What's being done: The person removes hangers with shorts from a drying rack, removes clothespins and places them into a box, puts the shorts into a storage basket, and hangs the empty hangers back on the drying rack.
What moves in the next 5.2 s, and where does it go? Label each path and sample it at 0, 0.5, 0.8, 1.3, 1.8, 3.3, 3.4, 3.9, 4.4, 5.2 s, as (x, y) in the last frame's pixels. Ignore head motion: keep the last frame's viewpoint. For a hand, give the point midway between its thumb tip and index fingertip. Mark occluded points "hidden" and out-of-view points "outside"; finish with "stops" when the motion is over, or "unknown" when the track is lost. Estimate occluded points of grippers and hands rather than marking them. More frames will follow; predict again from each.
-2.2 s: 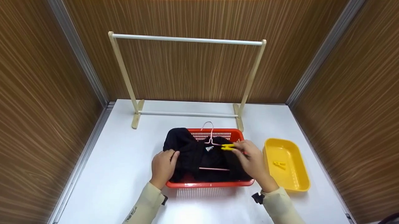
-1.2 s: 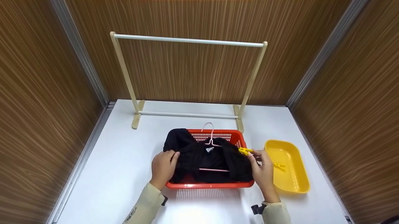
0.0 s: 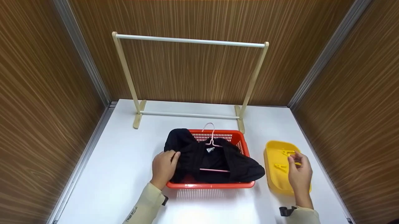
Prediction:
yellow clothespin: (288, 153) (289, 161) (285, 164) (279, 173) stops
left hand: (181, 154) (181, 155) (181, 154) (181, 154) (181, 154) (179, 155) (178, 154) (173, 154) (177, 151) (196, 155)
right hand: (295, 153) (296, 158) (291, 162) (292, 162) (254, 154) (246, 158) (248, 157) stops

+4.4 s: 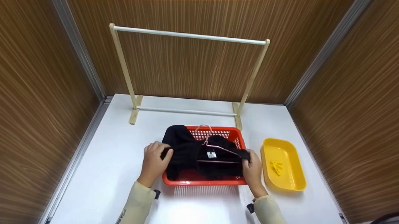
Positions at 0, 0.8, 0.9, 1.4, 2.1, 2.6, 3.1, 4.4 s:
left hand: (176, 148) (195, 151) (194, 152) (189, 156) (186, 157) (187, 153) (189, 151) (183, 142)
right hand: (247, 152) (248, 152) (248, 152) (257, 149) (254, 153) (245, 155) (270, 142) (239, 148)

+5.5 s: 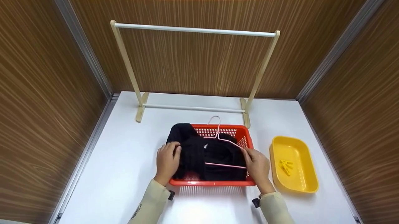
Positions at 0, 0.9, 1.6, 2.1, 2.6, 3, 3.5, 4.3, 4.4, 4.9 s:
pink wire hanger: (216, 148) (217, 148) (218, 148) (224, 149) (229, 149) (233, 148) (237, 151) (234, 154) (234, 154) (238, 153)
left hand: (184, 143) (185, 143) (185, 146) (184, 146) (184, 146) (181, 145) (183, 143) (196, 151) (195, 152) (191, 152)
right hand: (246, 148) (246, 147) (247, 146) (253, 148) (259, 149) (264, 149) (267, 153) (265, 156) (267, 156) (273, 155)

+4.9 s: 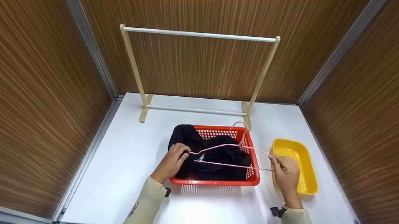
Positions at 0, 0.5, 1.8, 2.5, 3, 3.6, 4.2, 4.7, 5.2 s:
pink wire hanger: (239, 154) (261, 146) (220, 145) (220, 145) (221, 145) (221, 145) (239, 125) (246, 107) (244, 87)
right hand: (273, 156) (292, 154) (250, 149) (251, 150) (252, 150) (252, 149) (266, 138) (278, 118) (278, 98)

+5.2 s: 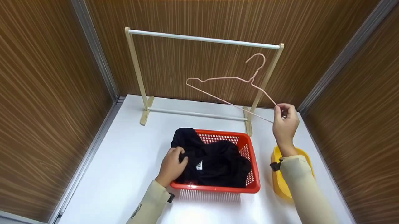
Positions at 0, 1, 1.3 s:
pink wire hanger: (246, 92) (244, 67) (243, 66)
right hand: (281, 105) (277, 78) (275, 75)

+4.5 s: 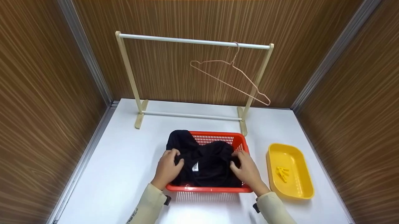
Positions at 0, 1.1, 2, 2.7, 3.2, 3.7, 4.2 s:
left hand: (185, 156) (184, 155) (187, 157) (191, 161) (191, 161) (187, 154) (186, 155)
right hand: (234, 157) (229, 160) (229, 161) (233, 163) (231, 163) stops

